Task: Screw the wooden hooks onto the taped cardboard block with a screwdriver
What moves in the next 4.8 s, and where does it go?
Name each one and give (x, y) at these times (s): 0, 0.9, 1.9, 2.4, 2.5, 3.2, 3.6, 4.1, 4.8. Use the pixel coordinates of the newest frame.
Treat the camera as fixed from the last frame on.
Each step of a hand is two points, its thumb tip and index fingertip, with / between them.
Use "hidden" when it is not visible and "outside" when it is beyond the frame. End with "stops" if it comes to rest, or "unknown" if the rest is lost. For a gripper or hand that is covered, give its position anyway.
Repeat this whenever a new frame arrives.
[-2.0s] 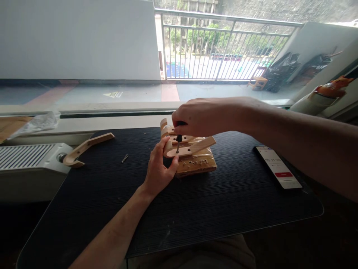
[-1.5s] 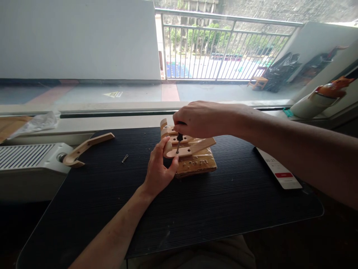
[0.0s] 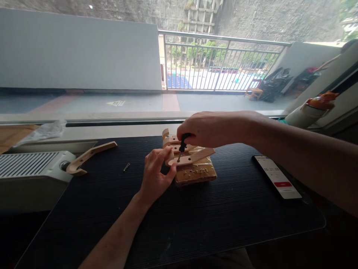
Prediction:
right hand: (188, 140)/(187, 145) (180, 139)/(189, 142) (183, 138)/(185, 142) (185, 140)/(184, 144) (185, 139)/(185, 144) (179, 142)/(181, 146) (179, 143)/(184, 144) (180, 143)/(186, 142) (182, 144)/(183, 143)

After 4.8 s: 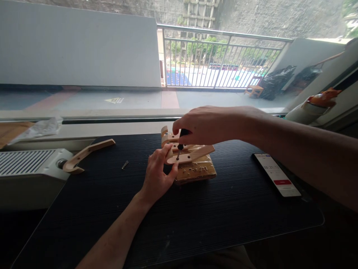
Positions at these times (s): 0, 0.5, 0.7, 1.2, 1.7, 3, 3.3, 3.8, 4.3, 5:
right hand: (182, 142)/(182, 141) (180, 137)/(187, 138) (183, 139)/(183, 144) (182, 132)/(188, 137) (180, 130)/(186, 134) (175, 134)/(179, 138) (181, 140)/(179, 143) (185, 143)/(188, 146) (185, 146)/(187, 149) (187, 147)/(187, 145)

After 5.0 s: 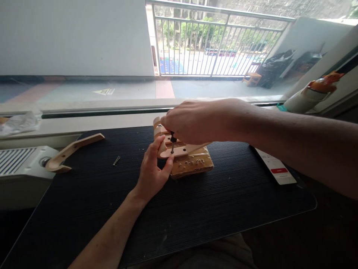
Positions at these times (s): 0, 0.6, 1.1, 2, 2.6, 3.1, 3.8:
right hand: (180, 140)/(180, 138) (181, 139)/(180, 140) (175, 141)/(176, 134) (170, 139)/(175, 141) (180, 130)/(181, 135) (176, 133)/(181, 138) (175, 133)/(182, 138)

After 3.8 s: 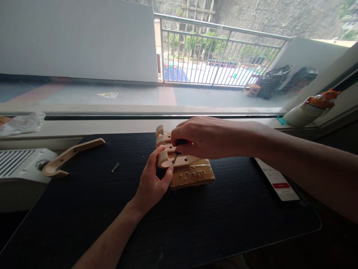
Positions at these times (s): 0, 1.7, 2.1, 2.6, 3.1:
black-handled screwdriver: (178, 151) hidden (173, 145) stops

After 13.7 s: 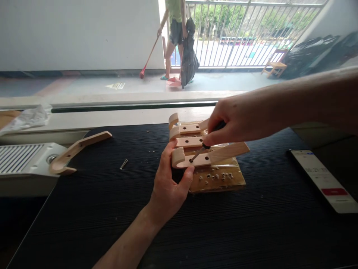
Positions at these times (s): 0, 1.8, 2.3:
black-handled screwdriver: (208, 142) (274, 200) (267, 204)
curved wooden hook: (77, 149) (39, 157) hidden
left hand: (190, 169)/(179, 144) (77, 145)/(69, 148) unknown
right hand: (206, 110)/(220, 130) (288, 212)/(263, 192) (278, 215)/(257, 196)

